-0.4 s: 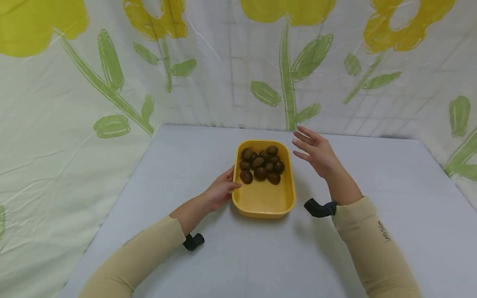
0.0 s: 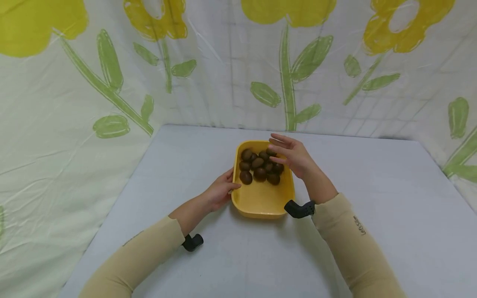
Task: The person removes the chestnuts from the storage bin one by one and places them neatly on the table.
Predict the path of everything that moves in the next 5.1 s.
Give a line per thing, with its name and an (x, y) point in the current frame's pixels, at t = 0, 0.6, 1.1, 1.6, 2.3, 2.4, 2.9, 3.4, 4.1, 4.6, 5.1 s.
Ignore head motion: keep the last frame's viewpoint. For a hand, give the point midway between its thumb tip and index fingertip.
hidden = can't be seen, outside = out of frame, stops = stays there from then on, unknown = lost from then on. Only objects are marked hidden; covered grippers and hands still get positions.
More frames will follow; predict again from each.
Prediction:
brown chestnut: (246, 177) (246, 177) (246, 177) (245, 182) (249, 161) (254, 157) (282, 152) (305, 154) (311, 160) (308, 166) (307, 166)
right hand: (268, 140) (242, 158) (238, 168) (236, 179) (242, 162) (246, 157) (278, 147) (301, 151) (306, 159) (302, 164) (302, 165)

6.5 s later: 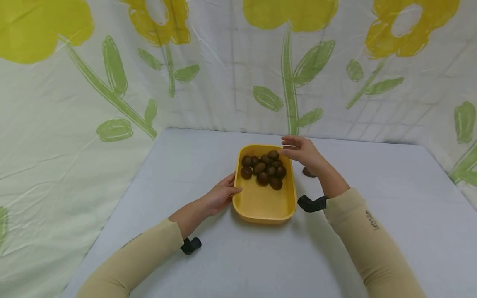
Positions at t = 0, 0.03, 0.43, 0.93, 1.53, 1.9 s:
right hand: (278, 145) (276, 147) (261, 157) (255, 166) (252, 183) unknown

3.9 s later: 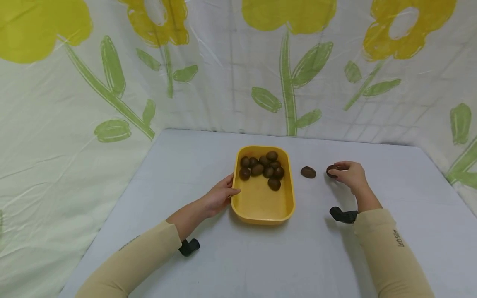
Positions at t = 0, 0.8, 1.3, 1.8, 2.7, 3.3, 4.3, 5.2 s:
right hand: (329, 168) (331, 171) (333, 169) (332, 161) (280, 148) (250, 157) (239, 171) (239, 170)

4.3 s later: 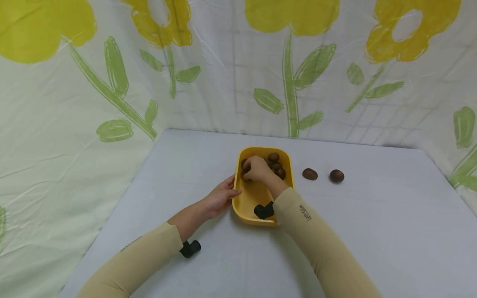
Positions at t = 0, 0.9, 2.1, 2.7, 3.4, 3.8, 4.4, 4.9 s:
brown chestnut: (247, 166) (249, 164) (303, 149) (351, 160) (360, 175) (362, 178) stops
right hand: (240, 173) (240, 171) (299, 147) (346, 157) (357, 173) (358, 175) stops

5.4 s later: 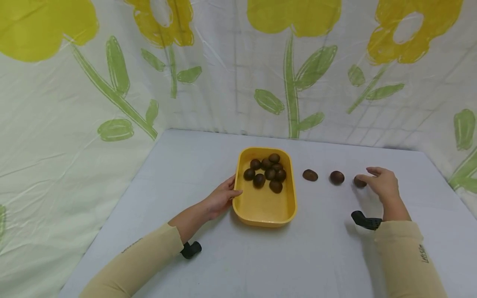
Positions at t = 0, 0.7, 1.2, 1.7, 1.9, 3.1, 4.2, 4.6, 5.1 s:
brown chestnut: (259, 180) (259, 180) (259, 180) (259, 180) (259, 180) (257, 173) (300, 164) (308, 175) (312, 187)
right hand: (360, 172) (332, 152) (299, 148) (264, 165) (259, 171) (250, 175) (294, 162) (302, 175) (306, 185)

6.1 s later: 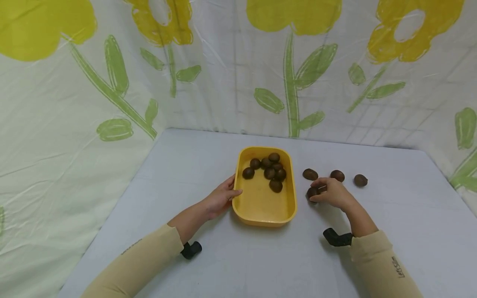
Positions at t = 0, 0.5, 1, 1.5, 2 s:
right hand: (307, 193) (308, 180) (294, 162) (269, 156) (251, 158)

